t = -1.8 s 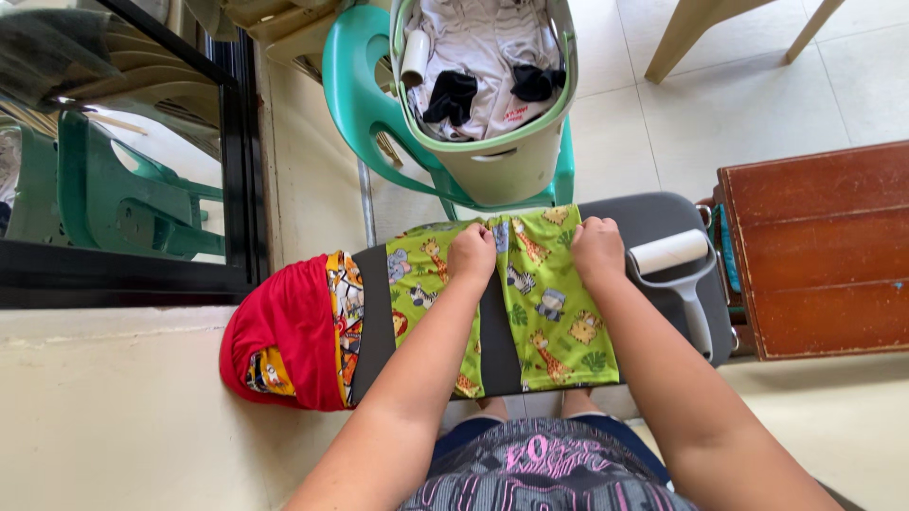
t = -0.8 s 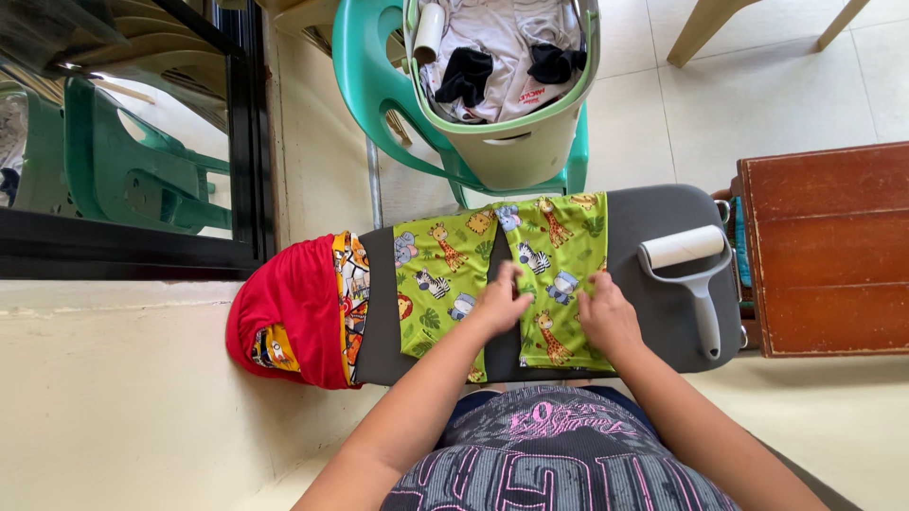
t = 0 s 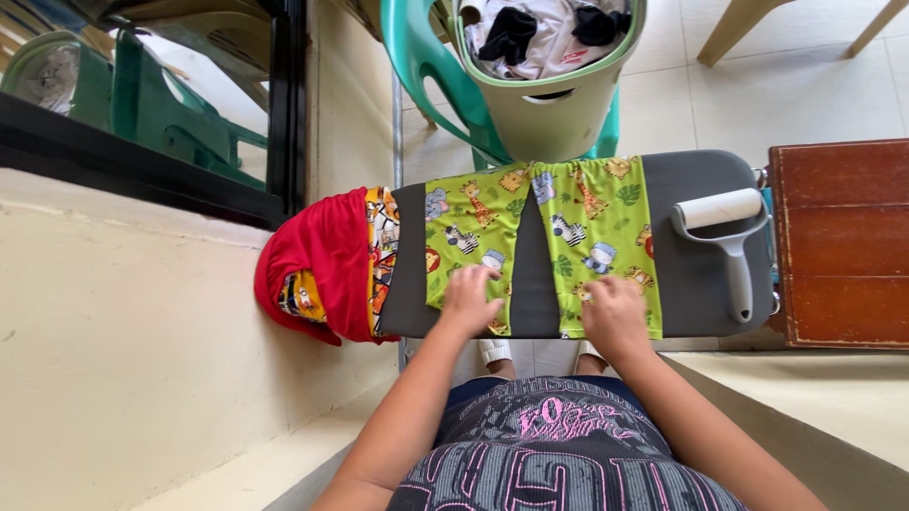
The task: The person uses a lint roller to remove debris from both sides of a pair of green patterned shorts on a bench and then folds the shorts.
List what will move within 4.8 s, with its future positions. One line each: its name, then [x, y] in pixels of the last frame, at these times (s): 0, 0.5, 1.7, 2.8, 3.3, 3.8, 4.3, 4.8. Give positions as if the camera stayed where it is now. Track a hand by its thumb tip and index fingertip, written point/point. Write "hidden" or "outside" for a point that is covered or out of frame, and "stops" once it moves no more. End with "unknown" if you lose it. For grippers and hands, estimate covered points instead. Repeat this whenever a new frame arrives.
green animal-print shorts: [551, 234] [555, 232] [550, 212] [550, 216] [526, 207] [553, 208] [559, 205] [563, 210]
lint roller with grey handle: [727, 236] [727, 236] [615, 191] [628, 173] [589, 159] [649, 99] [617, 157] [670, 161]
left hand: [501, 302]/[495, 274] [447, 336]/[461, 323] [596, 327]/[612, 301] [600, 319]/[627, 297] [596, 315]/[603, 307] [595, 317]/[631, 293] [607, 315]/[638, 291] [626, 330]/[625, 327]
right hand: [587, 305]/[588, 286] [511, 335]/[509, 330] [618, 228]/[627, 194] [632, 226]/[653, 196] [593, 195]/[595, 165] [648, 129]/[668, 122] [620, 190]/[625, 171] [663, 196]/[672, 195]

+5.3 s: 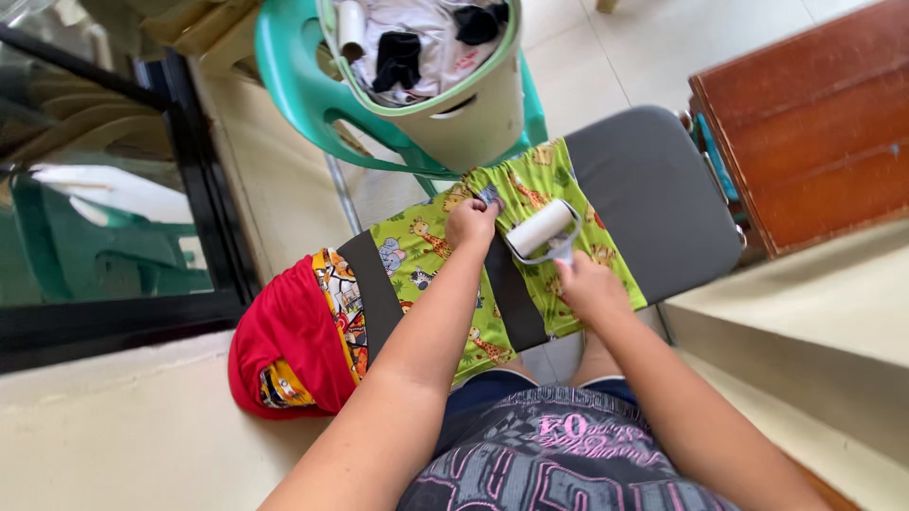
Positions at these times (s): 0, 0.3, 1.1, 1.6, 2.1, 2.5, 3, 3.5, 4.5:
green animal-print shorts: [503, 238] [503, 244] [507, 259] [505, 239] [515, 244] [512, 248] [500, 244] [502, 239] [508, 248]
lint roller with grey handle: [550, 241] [637, 348] [644, 418] [612, 342] [548, 201] [633, 333] [551, 273] [559, 240] [585, 271]
left hand: [498, 204]/[483, 211] [481, 204]/[470, 212] [502, 255]/[502, 235] [502, 275]/[514, 256] [513, 250]/[498, 249] [503, 250]/[501, 258] [499, 256]/[501, 256] [507, 262]/[512, 251] [509, 274]/[484, 219]
right hand: [560, 260]/[572, 264] [649, 368]/[667, 362] [647, 401]/[668, 398] [620, 363]/[636, 356] [551, 217]/[569, 222] [646, 357]/[658, 350] [560, 298]/[575, 302] [571, 268]/[588, 275] [588, 304]/[604, 293]

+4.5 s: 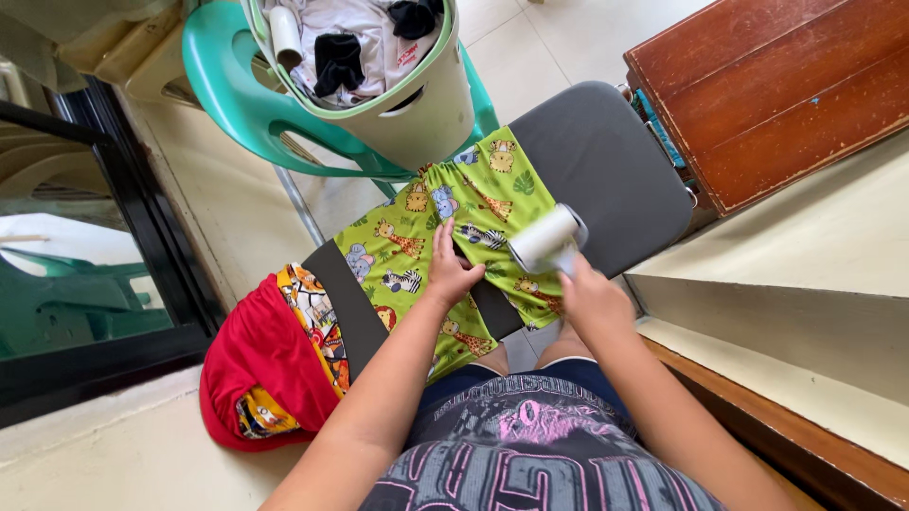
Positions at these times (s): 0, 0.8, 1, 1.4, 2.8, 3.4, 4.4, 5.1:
lint roller with grey handle: [554, 247] [528, 283] [589, 348] [458, 284] [394, 303] [404, 322] [350, 197] [378, 233]
left hand: [482, 264]/[448, 214] [459, 290]/[432, 255] [465, 294]/[430, 258] [476, 357]/[473, 315] [467, 366]/[468, 350] [471, 368]/[465, 356] [461, 362]/[466, 335] [476, 373]/[477, 352]
right hand: [563, 278]/[575, 265] [547, 325]/[559, 314] [606, 365]/[609, 363] [483, 326]/[469, 288] [417, 327]/[412, 312] [423, 346]/[419, 332] [369, 224]/[373, 206] [393, 265]/[399, 248]

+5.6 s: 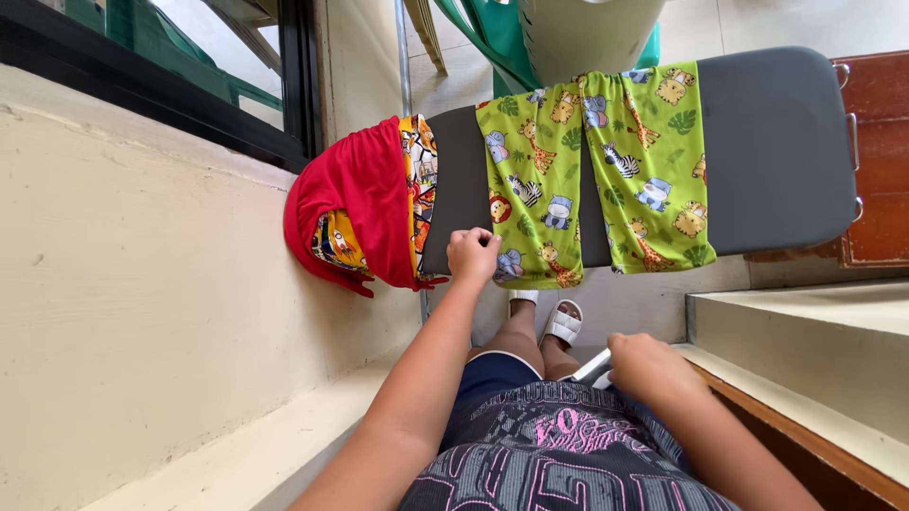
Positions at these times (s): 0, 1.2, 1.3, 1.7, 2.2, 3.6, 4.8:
lint roller with grey handle: [594, 369] [619, 315] [614, 334] [546, 292] [536, 155] [534, 143] [544, 264]
left hand: [496, 242]/[489, 244] [477, 247]/[477, 251] [478, 245]/[477, 252] [473, 243]/[474, 249] [476, 245]/[477, 251] [487, 237]/[483, 246] [484, 227]/[477, 238]
right hand: [607, 363]/[614, 346] [645, 357]/[625, 336] [639, 363]/[621, 339] [569, 326]/[565, 297] [538, 196]/[552, 160] [544, 178]/[560, 163] [559, 317]/[565, 280]

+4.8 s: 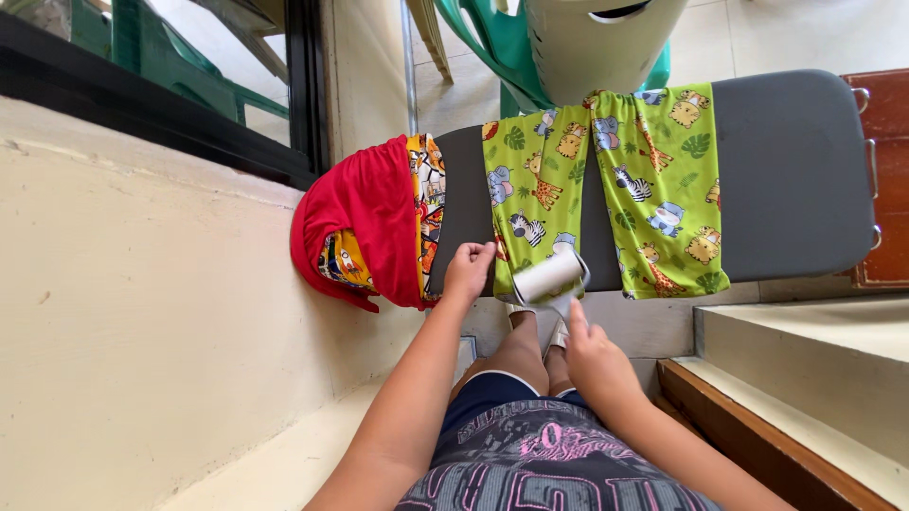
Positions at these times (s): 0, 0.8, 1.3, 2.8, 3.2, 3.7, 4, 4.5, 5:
green animal-print shorts: [608, 185] [609, 174] [605, 164] [609, 181] [586, 178] [565, 181] [547, 126] [591, 86] [593, 60]
lint roller with grey handle: [554, 287] [669, 233] [689, 76] [813, 144] stops
left hand: [491, 244]/[484, 253] [571, 239]/[554, 209] [620, 250]/[618, 188] [665, 264]/[633, 213] [593, 206]/[576, 189] [521, 169]/[559, 156] [455, 109]/[487, 83] [507, 115]/[521, 96] [511, 47]/[468, 8]
right hand: [570, 340]/[575, 303] [667, 282]/[685, 245] [676, 136]/[698, 103] [665, 253]/[669, 247] [629, 205]/[608, 203] [557, 258]/[557, 245] [661, 129]/[655, 126] [710, 83]/[683, 62] outside

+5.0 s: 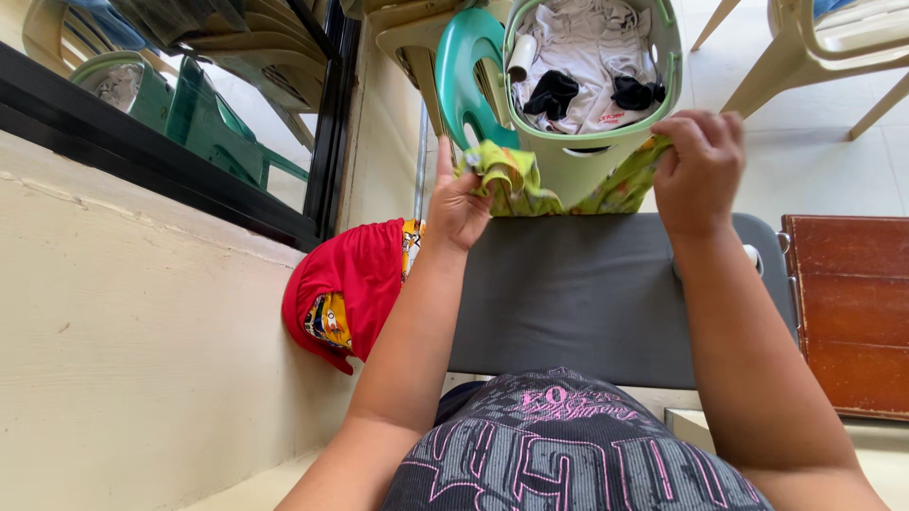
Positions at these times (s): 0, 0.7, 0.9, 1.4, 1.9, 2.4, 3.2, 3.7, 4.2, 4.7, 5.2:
green animal-print shorts: [537, 196] [570, 272] [532, 277] [527, 278] [528, 275] [534, 277] [570, 288] [573, 285] [579, 271] stops
left hand: [475, 173]/[446, 135] [493, 354]/[479, 326] [489, 346]/[486, 329] [473, 332]/[475, 327] [464, 321]/[454, 317] [450, 322]/[453, 309] [534, 377]/[526, 364] [595, 360]/[598, 348] [563, 278]/[555, 270] [554, 293]/[548, 275] [559, 298]/[553, 286]
right hand: [682, 146]/[660, 134] [539, 343]/[540, 332] [524, 344]/[524, 337] [532, 332]/[532, 324] [540, 326]/[537, 318] [537, 322]/[536, 318] [625, 380]/[618, 366] [623, 389]/[631, 357] [667, 297]/[667, 290] [676, 307]/[672, 287] [699, 310]/[693, 286]

